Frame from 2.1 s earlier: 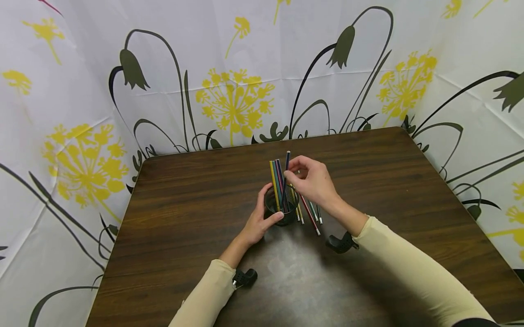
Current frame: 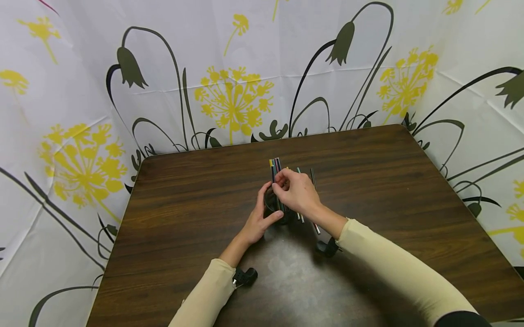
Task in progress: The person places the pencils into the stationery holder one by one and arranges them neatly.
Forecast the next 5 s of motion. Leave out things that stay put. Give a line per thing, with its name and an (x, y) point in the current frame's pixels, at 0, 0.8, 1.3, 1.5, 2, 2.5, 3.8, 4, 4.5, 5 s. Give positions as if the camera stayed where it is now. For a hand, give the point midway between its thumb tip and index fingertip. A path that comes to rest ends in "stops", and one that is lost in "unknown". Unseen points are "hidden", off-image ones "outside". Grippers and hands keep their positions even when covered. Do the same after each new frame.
shiny black pencil: (315, 194) (315, 194) (315, 194) (315, 194) (315, 194) (315, 194) (320, 196) (319, 190) (314, 160) (292, 173)
right hand: (265, 184) (263, 179) (263, 179) (263, 179) (263, 181) (288, 166) (305, 182) (305, 174) (306, 144) (285, 163)

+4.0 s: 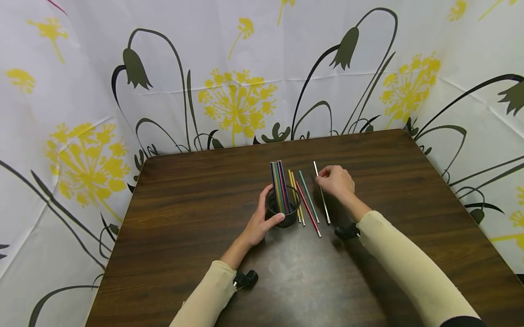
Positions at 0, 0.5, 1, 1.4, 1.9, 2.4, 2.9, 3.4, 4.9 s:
shiny black pencil: (322, 193) (318, 163) (296, 176) (289, 191) (289, 193) (288, 192) (284, 189) stops
right hand: (307, 177) (310, 147) (288, 165) (280, 185) (279, 189) (277, 186) (274, 185) (273, 183) (282, 176)

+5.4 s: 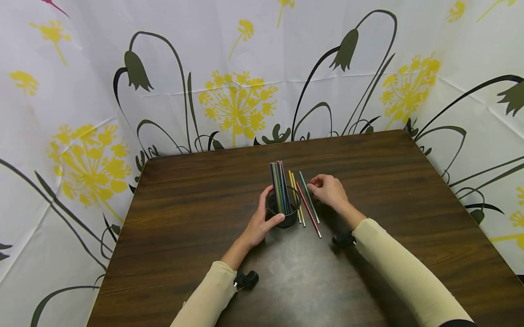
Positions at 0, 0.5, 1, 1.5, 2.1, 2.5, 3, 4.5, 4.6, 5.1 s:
teal green pencil: (309, 197) (312, 198) (316, 195) (318, 175) (291, 178) (285, 193) (284, 193) (282, 191) stops
right hand: (298, 184) (296, 185) (301, 182) (304, 160) (280, 174) (274, 190) (273, 192) (271, 187) stops

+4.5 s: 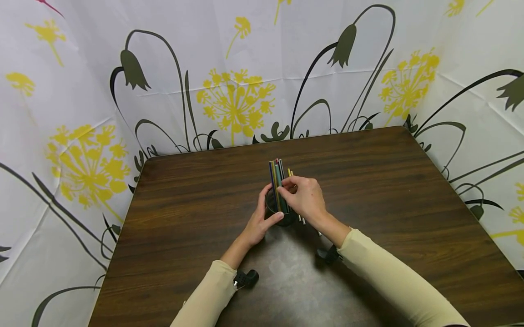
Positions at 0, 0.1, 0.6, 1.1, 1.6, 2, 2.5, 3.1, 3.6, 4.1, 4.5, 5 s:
red pencil: (307, 207) (307, 207) (307, 207) (307, 207) (307, 207) (307, 207) (307, 207) (308, 206) (313, 206) (316, 185) (305, 163) (286, 180)
right hand: (270, 186) (270, 186) (270, 185) (270, 184) (270, 185) (272, 185) (292, 177) (293, 196) (296, 198) (300, 173) (290, 153) (274, 173)

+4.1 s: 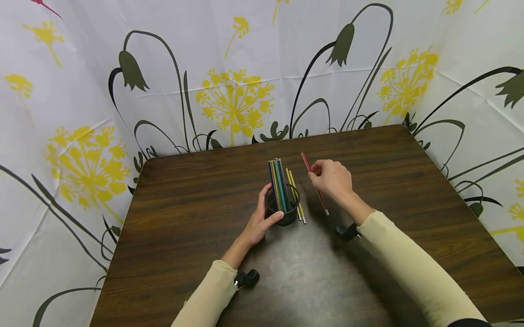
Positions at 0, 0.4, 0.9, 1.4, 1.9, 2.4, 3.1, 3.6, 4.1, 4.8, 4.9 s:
red pencil: (315, 184) (304, 163) (285, 179) (279, 191) (278, 191) (278, 191) (277, 189) stops
right hand: (299, 173) (289, 153) (273, 173) (268, 190) stops

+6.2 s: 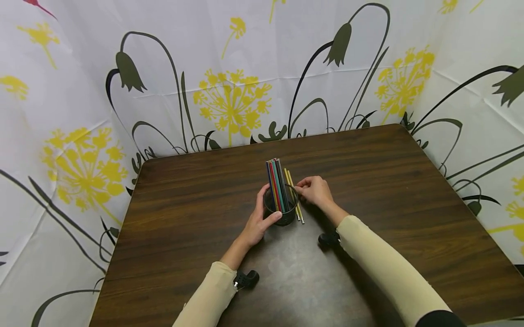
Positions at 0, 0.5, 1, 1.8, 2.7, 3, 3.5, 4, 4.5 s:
yellow pencil: (296, 196) (298, 197) (304, 199) (313, 167) (284, 186) stops
right hand: (285, 188) (286, 189) (291, 190) (302, 155) (273, 183) (271, 187) (271, 186) stops

